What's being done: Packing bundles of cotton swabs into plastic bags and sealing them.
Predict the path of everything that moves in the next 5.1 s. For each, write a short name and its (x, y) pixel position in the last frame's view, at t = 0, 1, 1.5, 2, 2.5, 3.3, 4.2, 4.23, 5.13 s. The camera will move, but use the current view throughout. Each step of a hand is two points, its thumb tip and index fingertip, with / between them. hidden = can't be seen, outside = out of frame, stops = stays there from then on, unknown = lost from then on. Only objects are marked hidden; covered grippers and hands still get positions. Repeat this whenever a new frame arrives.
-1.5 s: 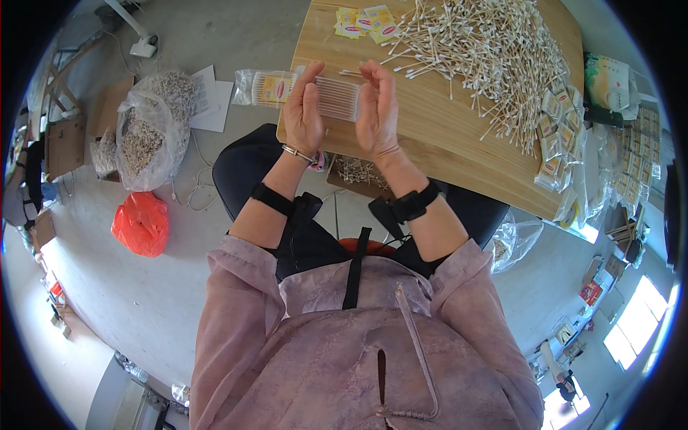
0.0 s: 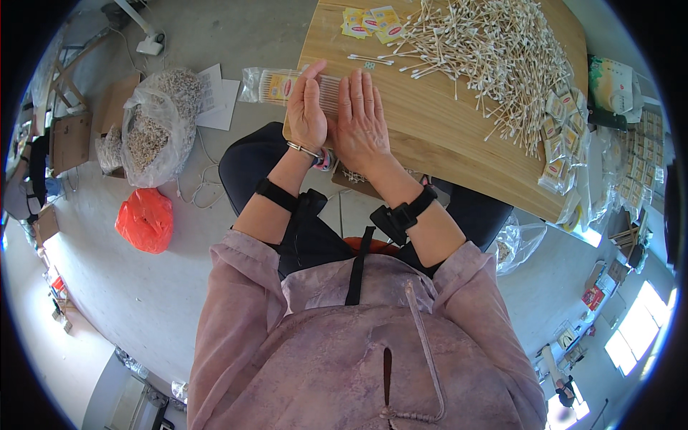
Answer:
bundle of cotton swabs: (334, 97) (331, 94) (328, 92) (315, 91) (304, 89) (295, 87) (290, 88) stops
clear plastic bag with yellow label: (273, 86) (273, 86) (273, 86) (288, 87) (289, 86) (279, 85) (265, 90) stops
left hand: (310, 80)/(323, 64) (308, 76)/(322, 60) (300, 79)/(301, 55) (272, 74)/(278, 61) (274, 73)/(281, 61) (284, 80)/(288, 67) (290, 79)/(290, 82) (287, 79)/(286, 82) (288, 72)/(286, 74)
right hand: (332, 118)/(349, 79) (319, 115)/(344, 79) (320, 116)/(348, 78) (308, 114)/(334, 73) (296, 114)/(320, 71) (301, 76)/(313, 50) stops

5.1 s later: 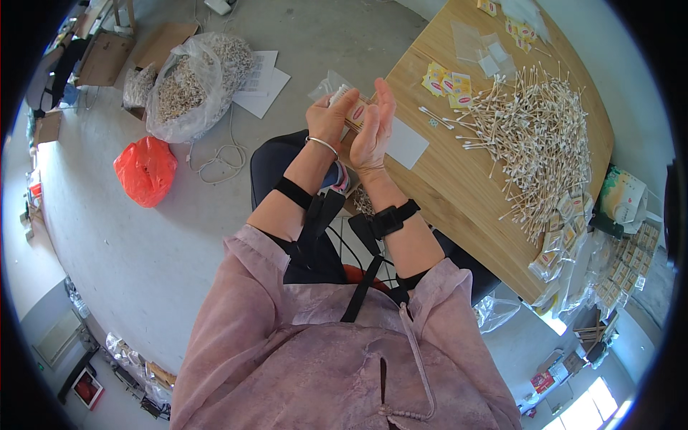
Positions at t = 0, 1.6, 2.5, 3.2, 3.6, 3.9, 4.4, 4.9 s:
left hand: (355, 94)/(351, 95) (356, 105)/(356, 111) (356, 103)/(356, 106) (358, 104)/(355, 105) (349, 109)/(344, 105) (353, 110)/(346, 93) (352, 95)/(346, 100) (353, 89)/(340, 93)
right hand: (378, 109)/(387, 86) (363, 96)/(375, 87) (359, 100)/(371, 83) (356, 97)/(368, 83) (359, 97)/(370, 87) (361, 96)/(370, 87) (375, 101)/(382, 86) (357, 102)/(387, 83)

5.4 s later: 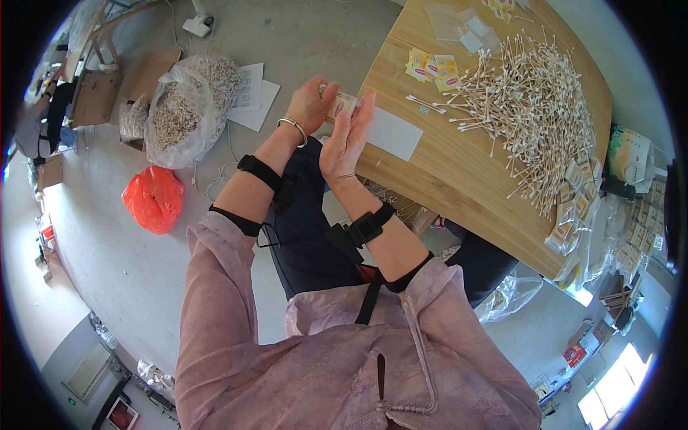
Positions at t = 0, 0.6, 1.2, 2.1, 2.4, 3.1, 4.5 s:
bundle of cotton swabs: (342, 106) (303, 92) (415, 155) (487, 192) (482, 203) (484, 212) (513, 220)
clear plastic bag with yellow label: (342, 106) (303, 92) (415, 155) (484, 191) (484, 215) (486, 213) (514, 220)
left hand: (336, 84)/(326, 90) (298, 68)/(285, 73) (402, 113)/(399, 122) (491, 146)/(490, 168) (487, 155)/(487, 178) (483, 157)/(477, 167) (490, 229)/(503, 191)
right hand: (346, 113)/(370, 95) (291, 107)/(333, 73) (500, 129)/(431, 79) (527, 231)/(513, 212) (519, 231)/(504, 225) (520, 236)/(513, 231) (529, 236)/(535, 211)

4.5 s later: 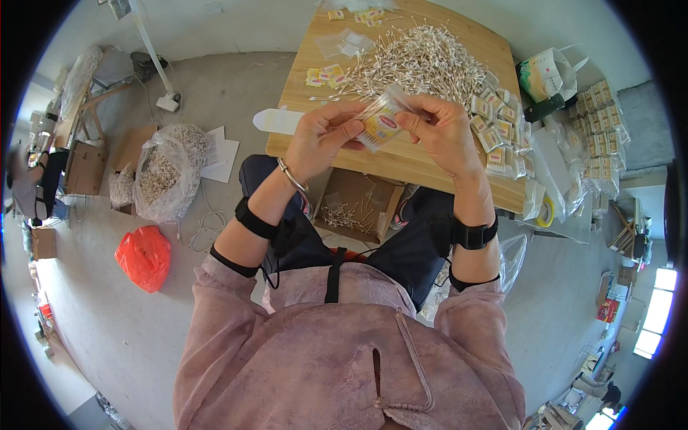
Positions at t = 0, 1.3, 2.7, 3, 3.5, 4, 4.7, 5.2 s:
bundle of cotton swabs: (381, 118) (374, 143) (366, 150) (364, 154) (367, 151) (368, 152) stops
clear plastic bag with yellow label: (382, 117) (374, 142) (366, 149) (364, 152) (367, 150) (368, 150) stops
left hand: (362, 129)/(367, 108) (363, 146)/(359, 143) (362, 149)/(360, 150) (357, 150)/(358, 151) (363, 145)/(366, 147) (365, 145)/(364, 148) (364, 148)/(364, 141) (364, 148)/(368, 142)
right hand: (396, 118)/(395, 105) (375, 149)/(374, 138) (369, 147)/(371, 150) (368, 149)/(370, 152) (376, 149)/(375, 149) (375, 148)/(375, 148) (377, 150)/(379, 152) (381, 152)/(379, 142)

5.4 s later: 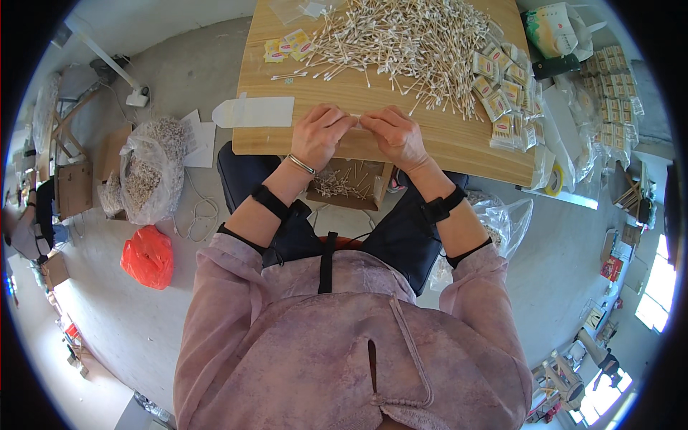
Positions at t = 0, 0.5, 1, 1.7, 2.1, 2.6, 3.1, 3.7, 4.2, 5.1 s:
left hand: (344, 128)/(353, 121) (343, 129)/(356, 116) (345, 124)/(357, 115) (343, 124)/(351, 116) (342, 125)/(351, 114) (353, 120)/(349, 111) (349, 109)/(356, 109) stops
right hand: (374, 130)/(363, 122) (374, 128)/(366, 117) (374, 124)/(365, 108) (373, 127)/(363, 111) (373, 125)/(364, 109) (359, 122)/(363, 110) (361, 111)/(361, 114) (360, 110)/(361, 111) (361, 108)/(362, 109) (367, 113)/(363, 111)

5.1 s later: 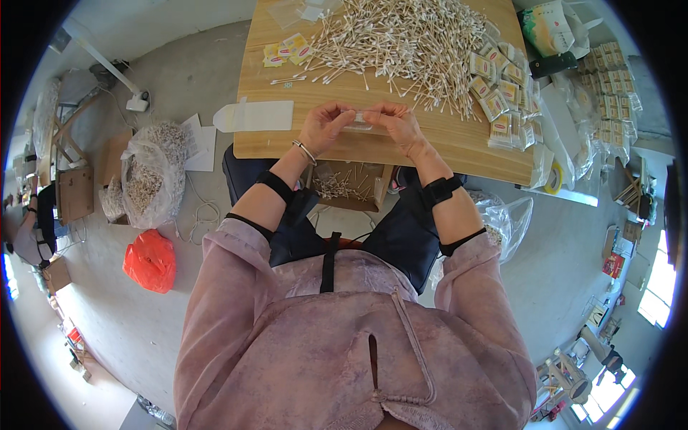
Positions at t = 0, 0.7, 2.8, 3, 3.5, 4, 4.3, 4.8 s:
left hand: (351, 114)/(354, 113) (356, 123)/(358, 112) (346, 133)/(361, 118) (347, 132)/(361, 118) (352, 124)/(356, 115) (351, 117)/(357, 114) stops
right hand: (367, 116)/(362, 115) (366, 126)/(365, 114) (367, 131)/(368, 114) (362, 136)/(365, 109) (366, 128)/(363, 113) stops

